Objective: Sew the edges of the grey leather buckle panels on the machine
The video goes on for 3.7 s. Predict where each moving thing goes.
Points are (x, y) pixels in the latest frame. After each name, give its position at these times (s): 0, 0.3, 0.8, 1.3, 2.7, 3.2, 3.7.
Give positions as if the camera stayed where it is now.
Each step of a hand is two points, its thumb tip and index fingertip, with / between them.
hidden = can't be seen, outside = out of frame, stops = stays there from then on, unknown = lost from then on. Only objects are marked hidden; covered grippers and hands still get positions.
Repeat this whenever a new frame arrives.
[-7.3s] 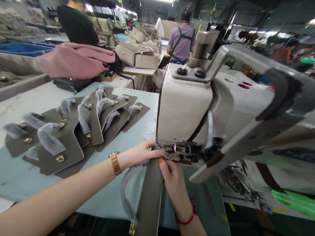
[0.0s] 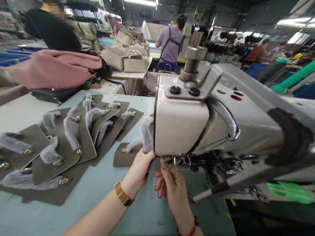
grey leather buckle panel with wrapped handle: (150, 147) (152, 150) (150, 150) (150, 149) (144, 143) (132, 158) (129, 159)
left hand: (162, 149)/(162, 146) (162, 149)/(162, 147) (158, 164)/(156, 170) (159, 161)/(152, 171) (157, 159)/(158, 169) (161, 166)/(166, 175) (160, 181)/(158, 176)
right hand: (163, 165)/(157, 177) (163, 165)/(156, 176) (162, 166)/(156, 178) (163, 163)/(155, 175) (151, 195)/(146, 203) unknown

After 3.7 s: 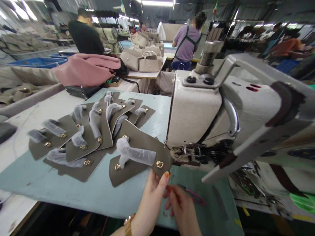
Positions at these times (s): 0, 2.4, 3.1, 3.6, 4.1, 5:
grey leather buckle panel with wrapped handle: (123, 170) hidden (149, 82) hidden hidden hidden
grey leather buckle panel with wrapped handle: (142, 148) (148, 157) (148, 157) (151, 158) (142, 160) (135, 164)
pink thread snips: (192, 195) (165, 158) (165, 193) (184, 179) (178, 176) (186, 186)
right hand: (170, 186)/(164, 185) (167, 164)/(167, 163) (166, 198)/(162, 184) (180, 174)/(174, 178) (171, 166)/(168, 179) (173, 178)/(170, 191)

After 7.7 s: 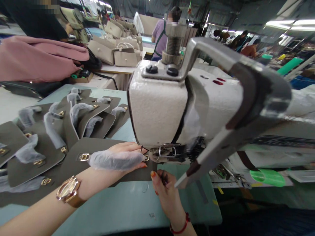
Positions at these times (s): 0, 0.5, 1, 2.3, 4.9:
grey leather buckle panel with wrapped handle: (112, 164) (114, 159) (117, 156) (126, 158) (134, 202)
pink thread snips: (165, 182) (165, 170) (165, 167) (165, 180) (165, 170)
right hand: (153, 172)/(157, 188) (156, 163)/(155, 177) (155, 158)/(156, 178) (155, 172)/(153, 186) (152, 165)/(153, 172)

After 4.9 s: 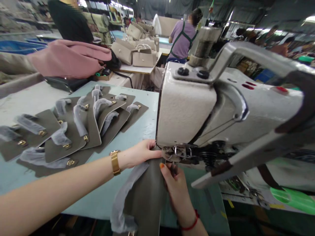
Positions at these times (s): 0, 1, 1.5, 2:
grey leather buckle panel with wrapped handle: (143, 195) (151, 197) (153, 194) (153, 188)
pink thread snips: (173, 170) (172, 198) (175, 199) (173, 185)
left hand: (170, 154)/(173, 152) (155, 173)/(160, 162) unknown
right hand: (162, 164)/(161, 171) (161, 187)/(163, 204) (163, 187)/(163, 202) (163, 176)/(164, 190)

